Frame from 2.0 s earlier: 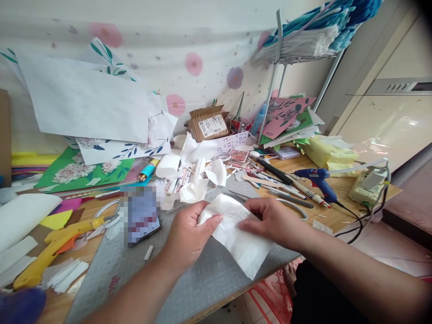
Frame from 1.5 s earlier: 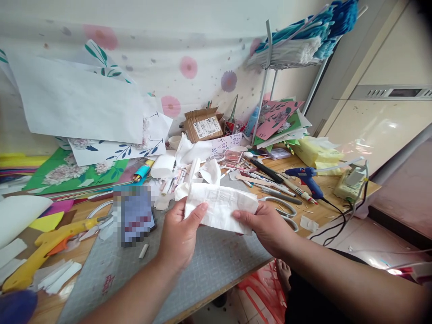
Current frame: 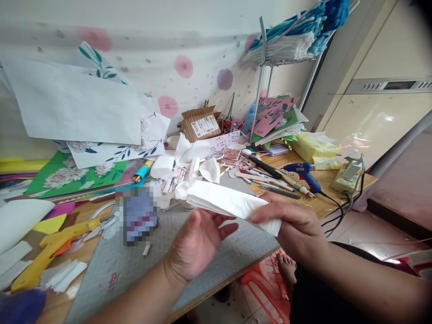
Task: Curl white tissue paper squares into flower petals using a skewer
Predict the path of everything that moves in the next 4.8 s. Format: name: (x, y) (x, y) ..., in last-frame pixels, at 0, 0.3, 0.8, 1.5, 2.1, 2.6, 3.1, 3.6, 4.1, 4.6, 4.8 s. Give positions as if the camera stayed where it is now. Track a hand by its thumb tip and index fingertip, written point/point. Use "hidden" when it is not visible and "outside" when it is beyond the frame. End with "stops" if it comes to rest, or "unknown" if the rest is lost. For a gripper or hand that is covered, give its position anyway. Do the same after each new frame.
white tissue paper: (231, 204) (213, 204) (200, 204) (234, 217) (228, 212) (224, 209) (231, 210) (230, 218) (233, 217) (229, 213) (229, 215)
left hand: (200, 204)/(221, 196) (215, 209)/(229, 205) (200, 198)/(213, 205) (226, 222)/(223, 238) (220, 219)/(220, 230) (222, 216)/(220, 212) (224, 221)/(219, 230) (228, 224)/(218, 236) (226, 223)/(217, 237) (229, 221)/(215, 231) (229, 220)/(218, 234)
right hand: (259, 216)/(252, 228) (243, 220)/(222, 224) (221, 233)/(200, 232) (223, 214)/(233, 216) (221, 218)/(227, 216) (224, 203)/(232, 211) (223, 216)/(227, 220) (238, 225)/(234, 221) (242, 211)/(249, 216) (235, 203)/(246, 208) (232, 205)/(233, 193)

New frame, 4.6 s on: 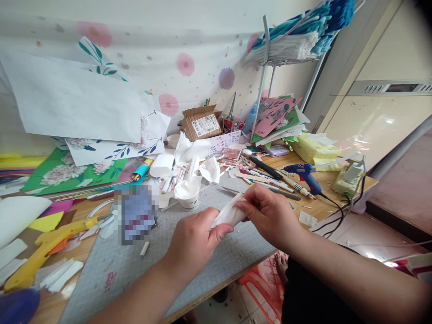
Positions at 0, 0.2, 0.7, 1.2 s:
white tissue paper: (229, 214) (229, 216) (225, 212) (213, 225)
left hand: (229, 222)/(215, 232) (229, 221)/(217, 235) (225, 216)/(216, 229) (213, 208)/(212, 222)
right hand: (236, 204)/(246, 209) (232, 207)/(233, 194) (230, 202)/(240, 209) (221, 206)/(229, 222)

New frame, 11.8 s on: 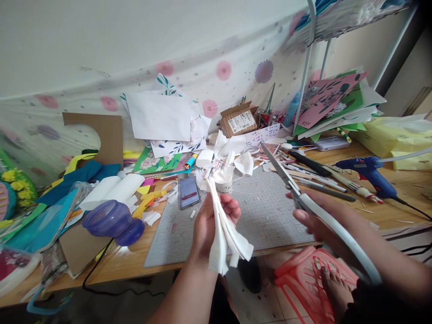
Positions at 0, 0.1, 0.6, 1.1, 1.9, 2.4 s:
white tissue paper: (223, 230) (224, 230) (216, 242) (252, 285) (268, 258) (259, 254)
large silver scissors: hidden (312, 210) (294, 203) (306, 201) stops
left hand: (217, 192)/(221, 199) (217, 193)/(219, 198) (222, 202)/(217, 210) (269, 235)/(270, 240) (273, 233)/(265, 246) (277, 241)/(265, 247)

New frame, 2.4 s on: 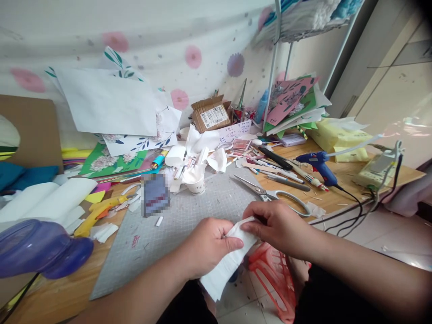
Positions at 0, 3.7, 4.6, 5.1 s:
white tissue paper: (229, 259) (215, 200) (220, 199) (209, 184)
large silver scissors: (271, 196) (247, 216) (252, 212) (249, 215)
left hand: (247, 242)/(236, 250) (218, 194)/(218, 202) (219, 200)/(215, 207) (208, 186)/(207, 194)
right hand: (244, 226)/(246, 229) (260, 237)/(243, 222) (248, 218)/(247, 230) unknown

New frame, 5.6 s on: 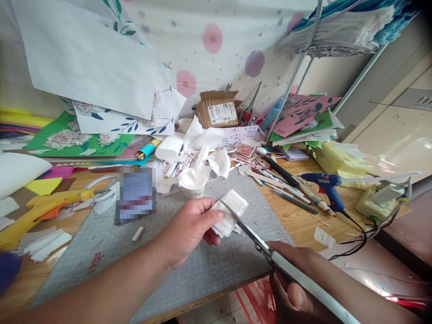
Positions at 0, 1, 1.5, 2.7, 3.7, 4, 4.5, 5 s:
white tissue paper: (227, 212) (223, 210) (234, 229) (222, 213) (239, 215) (239, 218) (231, 214) (230, 221)
large silver scissors: (280, 261) (289, 213) (283, 202) stops
left hand: (229, 211)/(228, 220) (228, 218)/(228, 207) (231, 250)/(234, 244) (219, 209)/(216, 215) (232, 230)/(238, 215) (230, 221)/(234, 214) (225, 209)/(223, 214) (233, 220)/(226, 216)
right hand: (293, 293)/(257, 267) (289, 217)/(281, 200) (270, 216)/(264, 212) (235, 221)/(229, 213) (235, 213)/(242, 222) (238, 214)/(245, 222) (240, 205)/(236, 202) (237, 213)/(240, 220)

